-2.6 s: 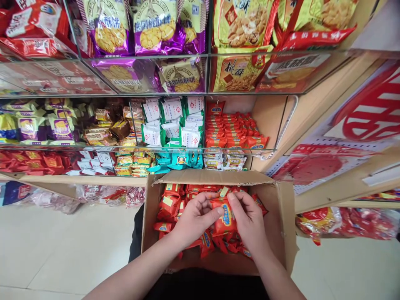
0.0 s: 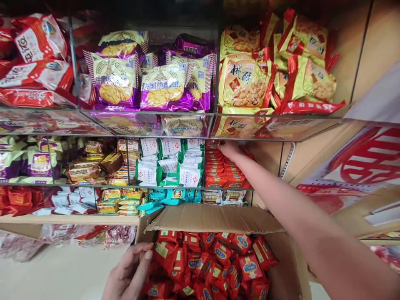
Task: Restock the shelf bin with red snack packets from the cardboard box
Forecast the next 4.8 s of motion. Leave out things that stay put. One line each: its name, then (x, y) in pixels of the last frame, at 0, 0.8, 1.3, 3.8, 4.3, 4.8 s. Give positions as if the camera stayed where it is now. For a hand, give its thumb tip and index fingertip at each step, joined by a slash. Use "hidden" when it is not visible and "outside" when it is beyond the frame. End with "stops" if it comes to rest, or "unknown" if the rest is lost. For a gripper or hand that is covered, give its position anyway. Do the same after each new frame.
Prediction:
left hand: (155, 255)/(153, 248) (145, 251)/(135, 232) (150, 258)/(145, 229) (157, 261)/(158, 235) (153, 256)/(149, 234) unknown
right hand: (213, 144)/(216, 138) (211, 147)/(215, 142) (215, 148)/(223, 141) (225, 235)/(222, 231) (221, 247)/(212, 235) outside

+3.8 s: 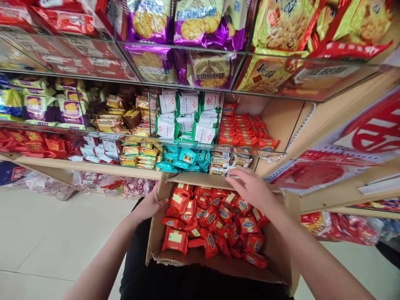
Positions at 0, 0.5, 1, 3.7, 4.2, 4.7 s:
red snack packet: hidden hidden (212, 206) (224, 112) (223, 110) (228, 109)
right hand: (229, 179)/(226, 178) (221, 196)/(215, 188) (229, 231)/(219, 217) (223, 111)/(228, 103) (222, 110)/(222, 101) (213, 235)/(204, 215)

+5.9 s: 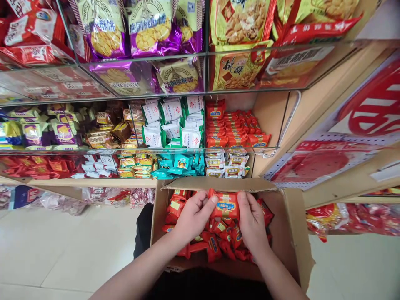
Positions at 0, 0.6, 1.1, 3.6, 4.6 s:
red snack packet: (224, 205) (220, 209) (212, 202) (229, 105) (232, 103)
left hand: (219, 197)/(219, 205) (204, 198)/(211, 198) (217, 193)/(212, 190) (189, 142)/(191, 142) (214, 234)/(219, 237)
right hand: (240, 194)/(232, 197) (238, 200)/(234, 209) (228, 211)/(229, 191) (230, 98)/(232, 100) (216, 199)/(216, 195)

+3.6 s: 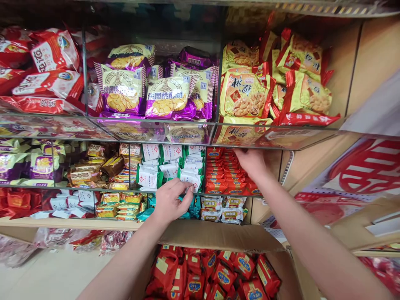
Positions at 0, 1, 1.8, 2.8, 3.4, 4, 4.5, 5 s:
red snack packet: hidden hidden outside (228, 292) (257, 283) (218, 271) outside (237, 154)
left hand: (191, 189)/(193, 188) outside (207, 284)/(212, 265) (213, 258)/(214, 274) (224, 269)/(224, 254) (211, 243)/(221, 229) (244, 286)/(231, 237) (199, 220)/(205, 218)
right hand: (233, 147)/(234, 147) (215, 255)/(215, 248) outside/(218, 296) (252, 274)/(245, 277) (274, 288)/(270, 280) outside outside/(225, 269) (237, 150)/(242, 143)

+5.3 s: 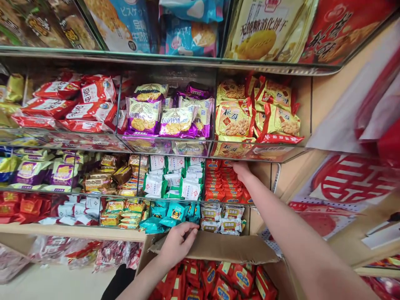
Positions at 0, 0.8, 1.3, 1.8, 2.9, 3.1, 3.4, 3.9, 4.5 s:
left hand: (196, 230)/(201, 230) (198, 233)/(203, 233) (198, 235)/(203, 234) (231, 186)/(239, 169) (228, 164)/(223, 157) (226, 164)/(222, 158) (232, 169)/(231, 158) outside outside
right hand: (229, 159)/(233, 152) (227, 162)/(229, 159) (228, 161)/(230, 160) (230, 162)/(229, 161) (230, 163)/(230, 162) (229, 163)/(231, 162) (231, 159)/(233, 155) outside outside/(213, 294)

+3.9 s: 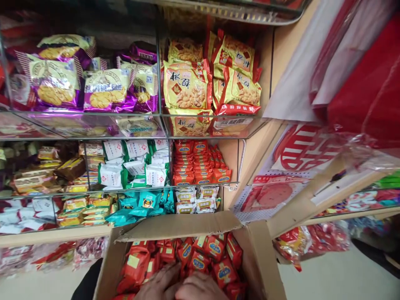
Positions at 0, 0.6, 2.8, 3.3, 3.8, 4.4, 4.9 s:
red snack packet: hidden hidden (189, 292) (182, 293) (185, 287) (200, 249) (199, 252)
left hand: (176, 291)/(188, 273) (170, 291)/(187, 281) (178, 276)/(178, 272) (167, 259)/(170, 267) (171, 251)/(171, 262) (182, 216)/(186, 225) (189, 257)/(201, 226)
right hand: (181, 289)/(175, 291) (199, 275)/(189, 267) (203, 263)/(195, 269) (201, 264)/(194, 266) (206, 261)/(198, 267) (219, 231)/(214, 239) (205, 247)/(199, 239)

